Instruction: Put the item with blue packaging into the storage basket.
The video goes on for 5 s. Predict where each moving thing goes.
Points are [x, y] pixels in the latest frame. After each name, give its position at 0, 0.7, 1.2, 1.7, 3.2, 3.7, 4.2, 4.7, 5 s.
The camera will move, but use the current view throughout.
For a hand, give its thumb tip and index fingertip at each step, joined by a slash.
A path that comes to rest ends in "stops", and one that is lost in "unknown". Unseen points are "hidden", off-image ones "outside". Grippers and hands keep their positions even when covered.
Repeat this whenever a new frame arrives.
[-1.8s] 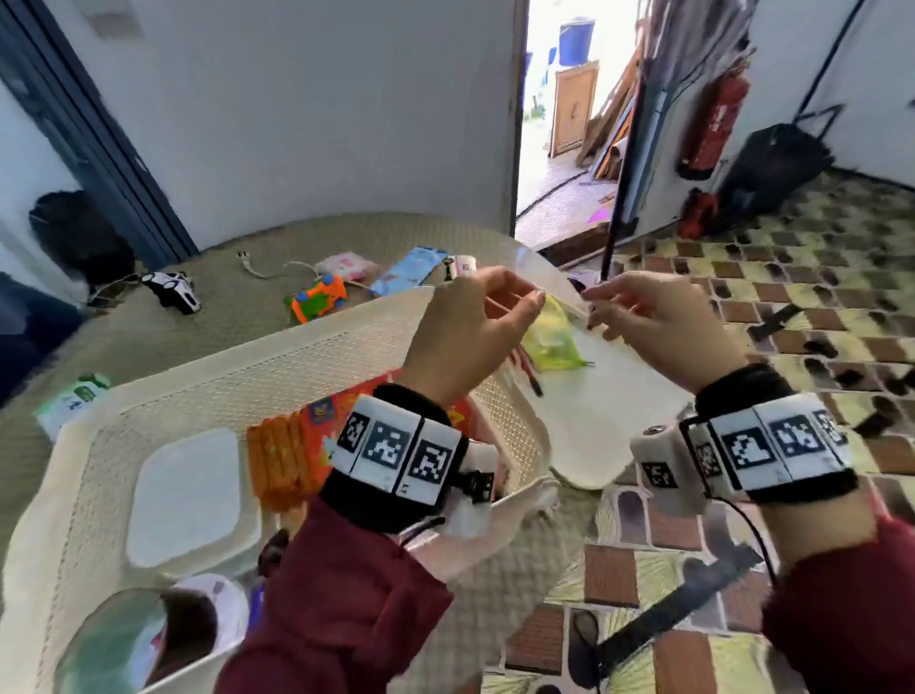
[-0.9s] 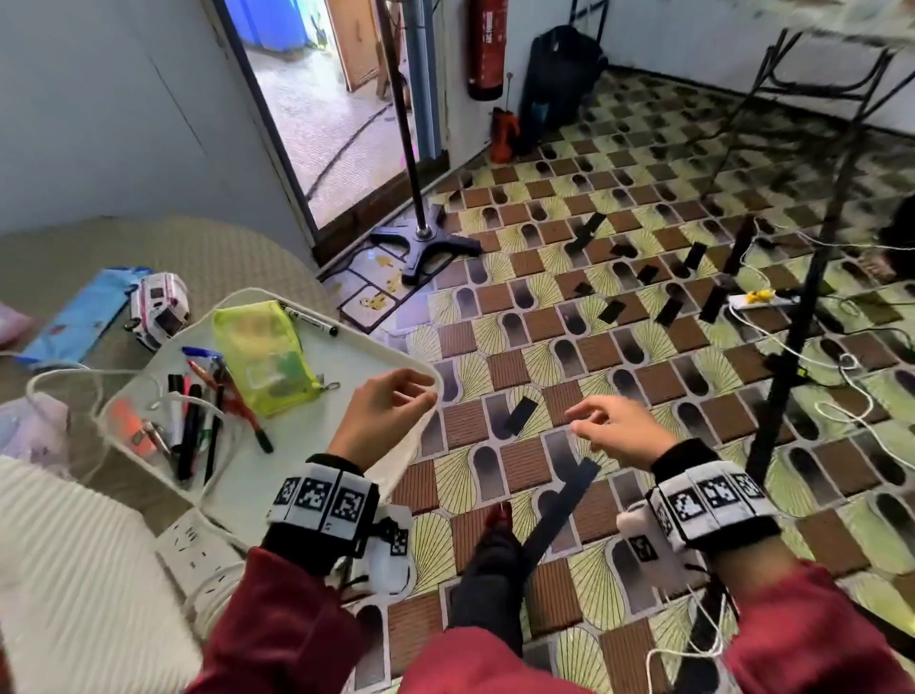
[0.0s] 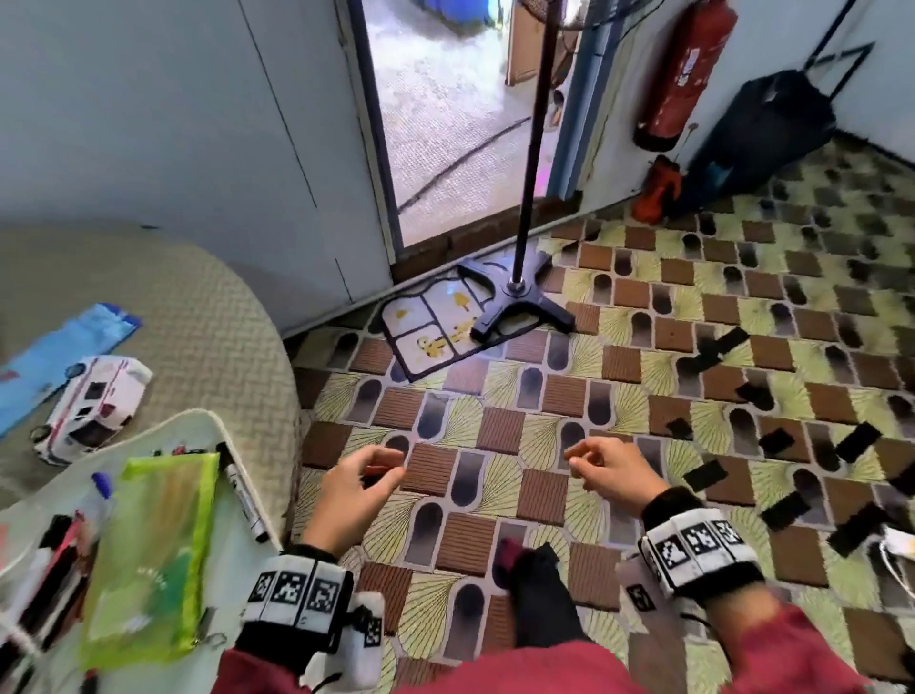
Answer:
blue cartoon wet wipes pack: [57, 361] [57, 361] [57, 361] [57, 361] [4, 330] [34, 410] [105, 474] outside outside
left hand: [403, 466]/[405, 455] [296, 368]/[293, 359] [145, 335]/[137, 326] [21, 361]/outside outside outside [7, 574]/outside outside unknown
right hand: [568, 456]/[561, 458] [398, 317]/[402, 325] [243, 290]/[239, 302] [135, 290]/[136, 304] [11, 295]/outside [67, 353]/[32, 352] [163, 407]/[134, 405] [190, 603]/[138, 587] outside

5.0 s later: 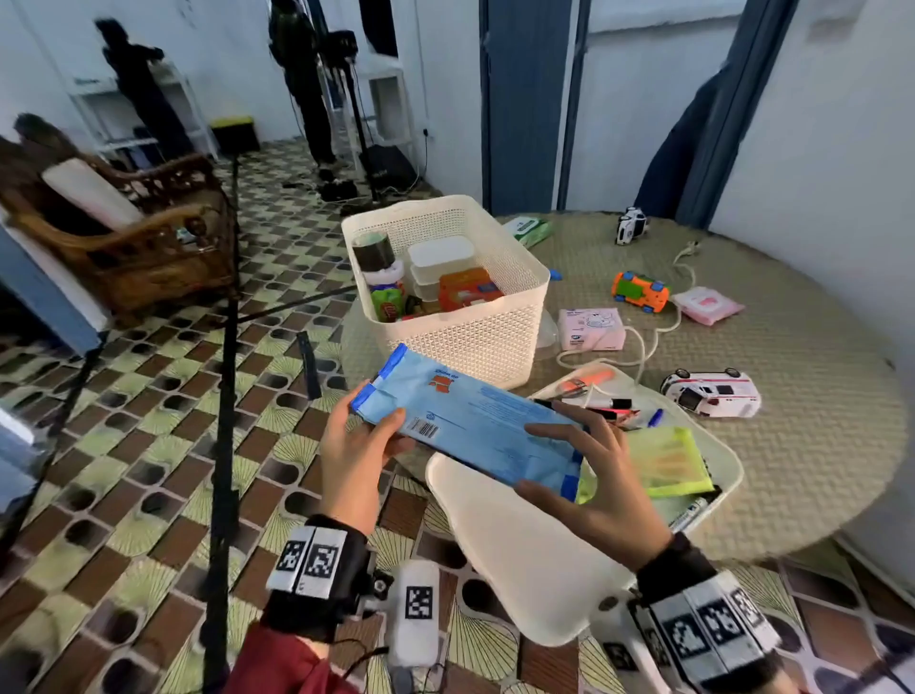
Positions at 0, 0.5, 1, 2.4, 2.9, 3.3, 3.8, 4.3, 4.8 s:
blue cartoon wet wipes pack: [469, 422] [304, 293] [322, 202] [358, 175] [347, 178] [369, 246] [365, 239] [351, 231] [351, 231]
left hand: [396, 412]/[376, 384] [282, 296]/[273, 276] [310, 229]/[304, 203] [377, 214]/[382, 190] [385, 216]/[394, 204] [381, 225]/[392, 202] stops
right hand: [516, 492]/[520, 434] [355, 349]/[374, 319] [392, 214]/[400, 218] [394, 254]/[440, 211] [376, 245]/[411, 219] [394, 318]/[418, 293] [391, 302]/[413, 297] [408, 294]/[416, 296] [399, 279]/[406, 268]

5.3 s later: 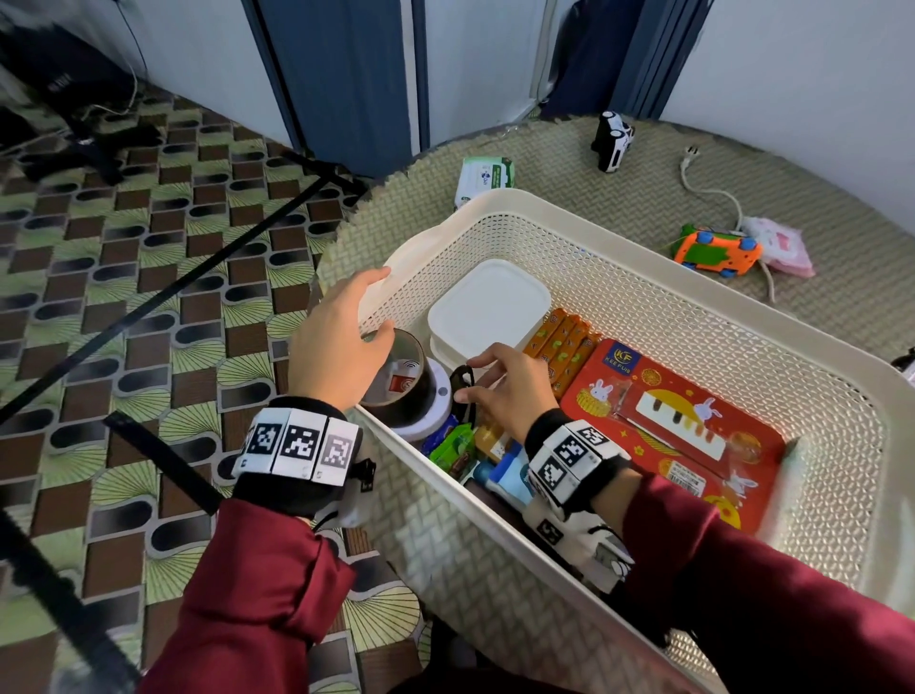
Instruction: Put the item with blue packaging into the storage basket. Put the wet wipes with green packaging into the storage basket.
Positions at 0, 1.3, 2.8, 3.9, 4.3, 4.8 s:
blue cartoon wet wipes pack: [512, 475] [562, 508] [564, 474] stops
left hand: [387, 321]/[386, 271] [385, 319]/[386, 275] [119, 311]/[132, 304] [306, 193]/[314, 193] [395, 157]/[404, 157] [472, 163]/[483, 158]
right hand: [454, 393]/[470, 368] [566, 538]/[528, 464] [185, 304]/[190, 310] [373, 279]/[376, 278] [420, 239]/[425, 239] [469, 208]/[488, 223]

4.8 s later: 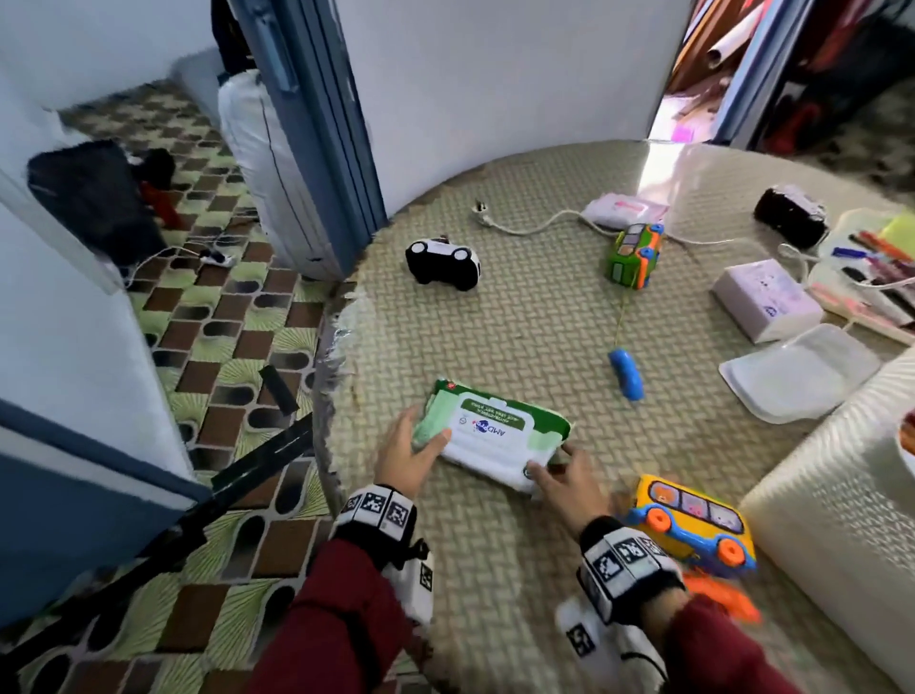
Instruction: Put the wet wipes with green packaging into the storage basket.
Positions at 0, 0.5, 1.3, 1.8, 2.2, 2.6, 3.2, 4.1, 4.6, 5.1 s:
green and white wet wipes pack: [492, 434] [494, 464] [855, 553] hidden hidden hidden outside outside outside outside
left hand: [450, 434]/[422, 413] [468, 478]/[433, 467] [737, 529]/[677, 435] outside unknown
right hand: [533, 470]/[553, 452] [526, 493]/[549, 472] outside outside unknown

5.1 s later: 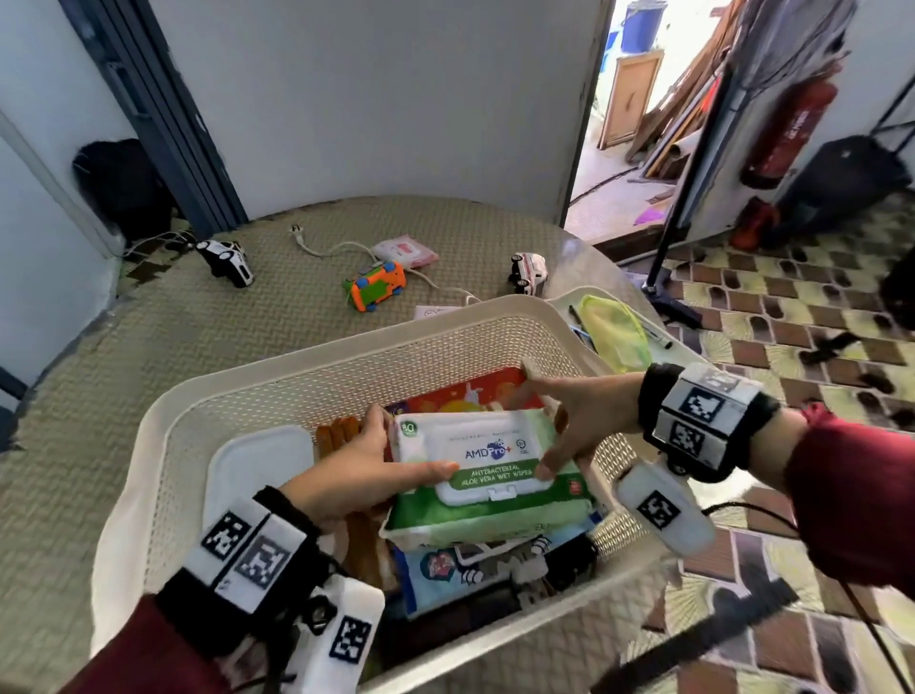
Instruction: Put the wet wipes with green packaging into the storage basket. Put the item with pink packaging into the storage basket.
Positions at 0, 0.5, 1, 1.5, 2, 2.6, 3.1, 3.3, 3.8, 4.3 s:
green and white wet wipes pack: [486, 475] [519, 521] [519, 520] [540, 532] [548, 522] [537, 533] [495, 507] stops
left hand: [454, 465]/[399, 416] [486, 544]/[440, 458] [511, 499]/[509, 464] [540, 565]/[575, 487] [558, 557]/[583, 483] [559, 541]/[584, 479] [756, 379]/[765, 367] outside outside [884, 400]/[885, 401]
right hand: [547, 480]/[511, 416] [570, 493]/[530, 446] [542, 413]/[534, 386] [626, 456]/[634, 427] [641, 451]/[637, 419] [640, 442]/[637, 433] [813, 478]/[795, 469] outside/[902, 509] outside outside

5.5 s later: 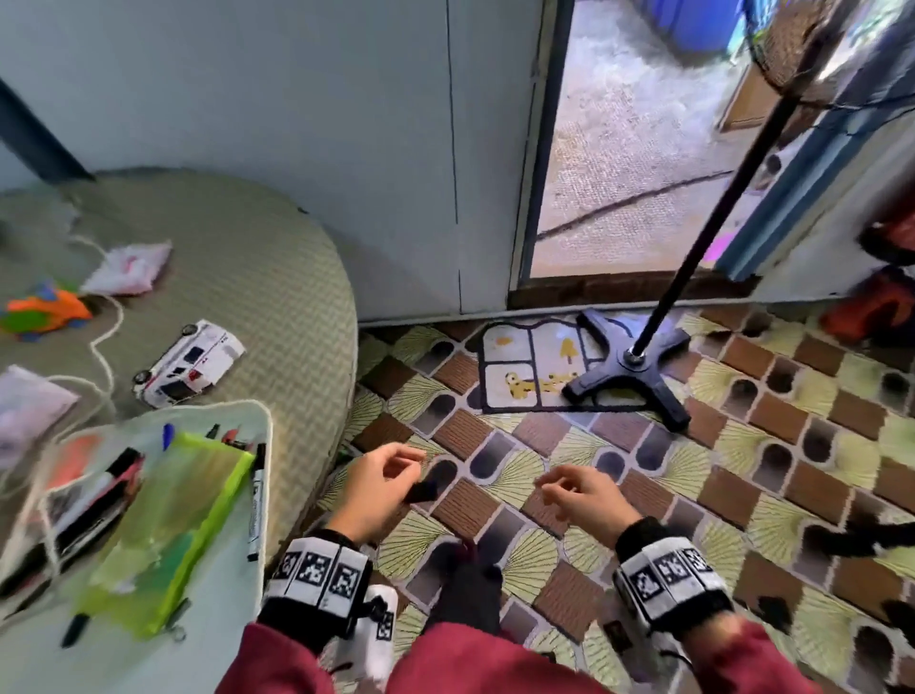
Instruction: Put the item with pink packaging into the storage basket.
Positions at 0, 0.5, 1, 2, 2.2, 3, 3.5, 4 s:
pink cartoon tissue pack: [29, 408] [29, 408] [29, 408] [29, 408] [29, 408] outside [15, 383] [65, 263]
left hand: [419, 467]/[428, 463] [319, 340]/[325, 332] [263, 311]/[266, 300] [146, 316]/[140, 337] [161, 337]/[163, 359] [165, 348]/[154, 363] [164, 347]/[160, 359] [158, 337]/[151, 357]
right hand: [545, 492]/[537, 492] [416, 331]/[411, 337] [350, 285]/[340, 286] [220, 275]/[218, 285] [171, 282]/[168, 287] [23, 409]/[19, 395] [55, 386]/outside [89, 277]/[79, 264]

